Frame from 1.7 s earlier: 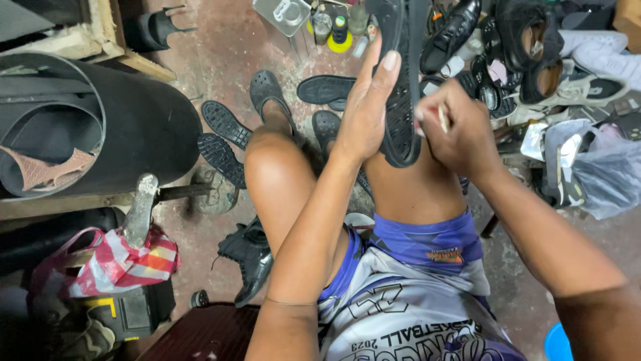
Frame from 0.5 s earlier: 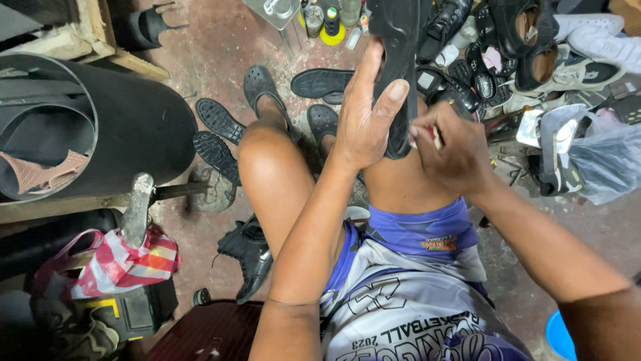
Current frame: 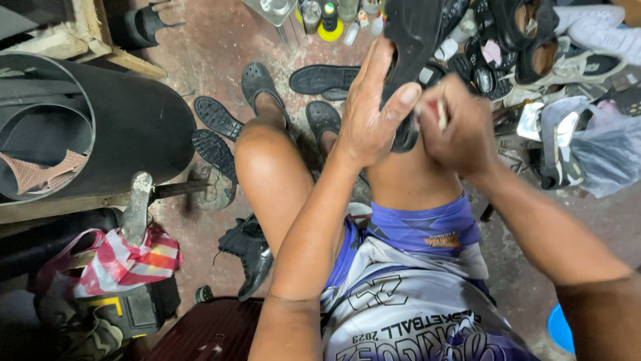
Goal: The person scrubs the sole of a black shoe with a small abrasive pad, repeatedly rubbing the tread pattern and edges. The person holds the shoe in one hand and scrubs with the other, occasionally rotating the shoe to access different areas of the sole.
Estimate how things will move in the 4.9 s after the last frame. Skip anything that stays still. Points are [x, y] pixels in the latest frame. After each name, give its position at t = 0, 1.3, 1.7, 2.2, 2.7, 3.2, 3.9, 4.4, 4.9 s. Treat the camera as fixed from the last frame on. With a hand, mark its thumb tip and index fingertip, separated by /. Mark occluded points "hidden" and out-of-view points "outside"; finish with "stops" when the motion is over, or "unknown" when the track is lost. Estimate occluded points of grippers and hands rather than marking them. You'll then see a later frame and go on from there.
black rubber shoe sole: [409, 55] [339, 57] [338, 90] [350, 70] [381, 162] [373, 159] [372, 172] [416, 207] [413, 206]
small red and white abrasive pad: [433, 112] [435, 110] [435, 121] [424, 85] [435, 96] [433, 112] [434, 108] [433, 139] [430, 155]
left hand: [410, 88]/[396, 43] [421, 154]/[412, 84] [422, 170]/[411, 96] [422, 171]/[401, 71] [423, 147]/[384, 60] [432, 145]/[381, 63] [424, 144]/[375, 80] [421, 156]/[409, 139] [408, 147]/[410, 144]
right hand: [421, 102]/[428, 104] [417, 106]/[429, 100] [420, 114]/[430, 111] [414, 77]/[427, 73] [423, 101]/[433, 99] [421, 108]/[435, 109] [421, 107]/[437, 107] [423, 130]/[436, 130] [425, 151]/[432, 147]

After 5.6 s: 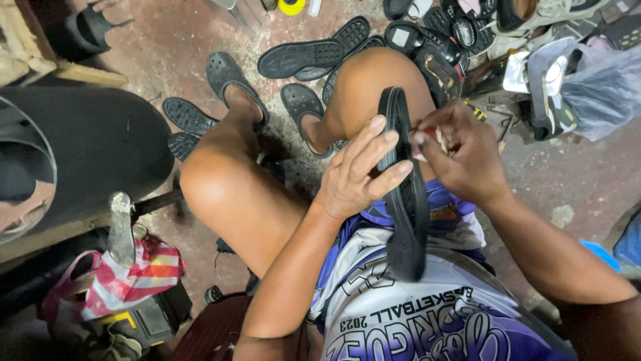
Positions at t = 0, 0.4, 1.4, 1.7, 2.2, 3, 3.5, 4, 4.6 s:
black rubber shoe sole: [405, 186] [406, 185] [283, 190] [281, 201] [242, 207] [193, 138] stops
black rubber shoe sole: hidden hidden hidden hidden hidden hidden [356, 130] [353, 132] [419, 21]
small red and white abrasive pad: [429, 138] [418, 122] [414, 84] [395, 98] [422, 81] [446, 96] [407, 107] [415, 88] [426, 61]
left hand: [398, 163]/[404, 164] [390, 160]/[397, 147] [252, 272]/[330, 121] [233, 266]/[335, 165] [209, 218]/[256, 190] [163, 206]/[197, 186] [187, 181]/[174, 172] [208, 171]/[195, 161] [258, 139]/[235, 125]
right hand: [417, 135]/[426, 128] [404, 118]/[412, 114] [413, 65]/[421, 70] [393, 83]/[404, 83] [420, 64]/[429, 75] [442, 80]/[436, 79] [402, 110]/[389, 95] [352, 134]/[358, 134] [424, 42]/[420, 62]

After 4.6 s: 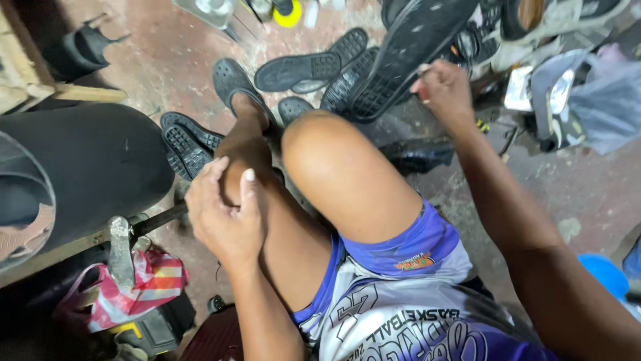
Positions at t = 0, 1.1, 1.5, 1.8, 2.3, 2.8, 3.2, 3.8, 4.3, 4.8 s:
black rubber shoe sole: [413, 48] [402, 127] [336, 111] [336, 105] [335, 126] [333, 120] [313, 130] [334, 154] [335, 144] [339, 144]
small red and white abrasive pad: [422, 84] hidden hidden [442, 130] [372, 108] [364, 68] [385, 151] [370, 110] [369, 44] [372, 70]
left hand: [248, 175]/[224, 162] [395, 122]/[419, 91] [273, 119]/[304, 82] [317, 85]/[348, 49] [322, 111]/[327, 79] [317, 116]/[337, 90] [265, 115]/[339, 94] [316, 137]/[343, 108] [322, 123]/[334, 73] [327, 121]/[342, 79]

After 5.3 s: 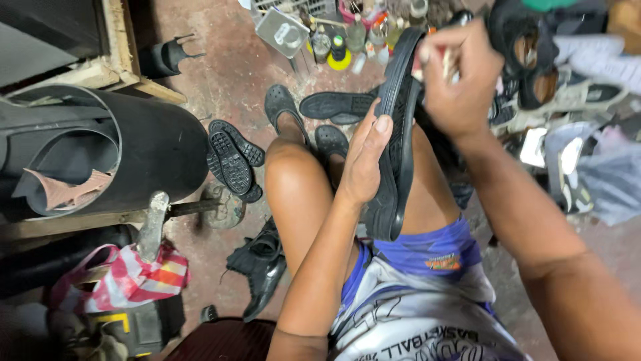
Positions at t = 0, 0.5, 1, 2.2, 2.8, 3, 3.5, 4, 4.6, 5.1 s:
black rubber shoe sole: [396, 135] [394, 136] [387, 136] [398, 114] [371, 106] [359, 105] [400, 94] [408, 99] [410, 99] [409, 90]
small red and white abrasive pad: [432, 61] [426, 82] [449, 50] [425, 107] [413, 175] [417, 168] [430, 126] [438, 67] [434, 132] [457, 159]
left hand: [384, 119]/[403, 99] [380, 122]/[401, 99] [366, 123]/[402, 121] [397, 101]/[410, 91] [380, 123]/[390, 107] [354, 117]/[390, 117] [394, 89]/[394, 73] [404, 97]/[386, 81] [404, 97]/[404, 76] [397, 89]/[401, 69]
right hand: [428, 52]/[432, 54] [421, 79]/[428, 78] [449, 41]/[458, 41] [422, 93]/[425, 95] [402, 171]/[409, 164] [402, 155]/[411, 150] [417, 121]/[426, 120] [431, 68]/[436, 68] [424, 118]/[431, 119] [442, 147]/[451, 148]

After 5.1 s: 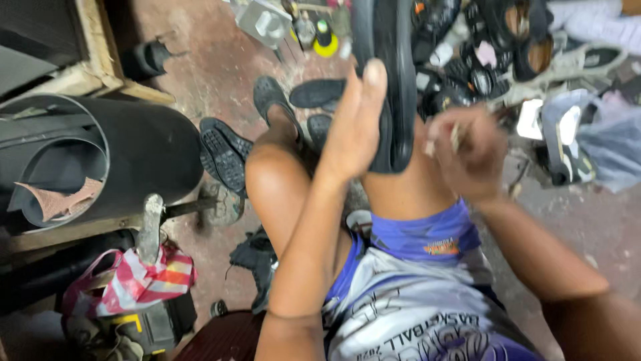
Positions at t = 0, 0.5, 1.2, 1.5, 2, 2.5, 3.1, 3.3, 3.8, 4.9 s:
black rubber shoe sole: [389, 70] [393, 66] [388, 52] [394, 53] [388, 54] [392, 58] [399, 52] [398, 61] [393, 56] [394, 45]
small red and white abrasive pad: [446, 138] [423, 137] [425, 86] [425, 117] [425, 128] [428, 135] [440, 50] [437, 78] [436, 114] [446, 83]
left hand: [375, 71]/[381, 49] [390, 60]/[373, 40] [383, 41]/[382, 15] [389, 40]/[372, 17] [389, 55]/[375, 22] [398, 77]/[367, 28] [394, 55]/[377, 13] [396, 64]/[370, 17] [386, 92]/[395, 67] [383, 86]/[394, 58]
right hand: [431, 127]/[439, 127] [413, 119]/[418, 119] [416, 77]/[426, 73] [410, 100]/[416, 98] [412, 113]/[419, 115] [413, 124]/[425, 122] [430, 44]/[440, 47] [420, 61]/[429, 64] [422, 105]/[432, 101] [430, 79]/[437, 74]

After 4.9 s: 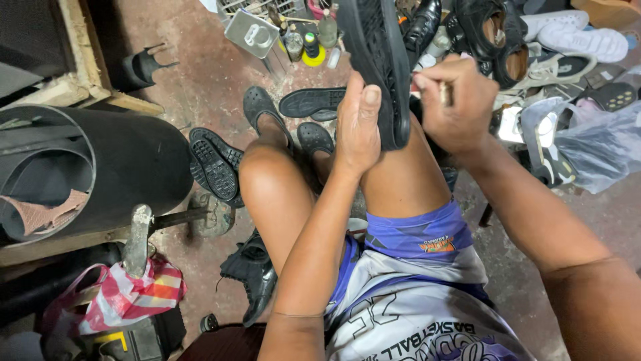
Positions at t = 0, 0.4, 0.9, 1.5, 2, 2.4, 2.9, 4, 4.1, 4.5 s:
black rubber shoe sole: [379, 52] [383, 56] [347, 55] [237, 29] [269, 31] [253, 38] [321, 26] [399, 59] [399, 57] [392, 47]
small red and white abrasive pad: [429, 88] [419, 128] [429, 140] [410, 157] [402, 186] [393, 191] [434, 179] [434, 106] [422, 131] [444, 118]
left hand: [369, 91]/[379, 65] [378, 97]/[382, 65] [340, 110]/[352, 75] [235, 86]/[264, 35] [251, 56]/[288, 14] [239, 68]/[278, 21] [320, 97]/[352, 73] [391, 81]/[396, 101] [391, 82]/[393, 103] [390, 101]/[406, 61]
right hand: [413, 85]/[420, 80] [409, 114]/[415, 112] [421, 139]/[424, 133] [401, 155]/[404, 151] [395, 180]/[398, 178] [383, 186]/[387, 182] [430, 178]/[433, 163] [417, 107]/[422, 106] [414, 115]/[420, 114] [438, 108]/[448, 102]

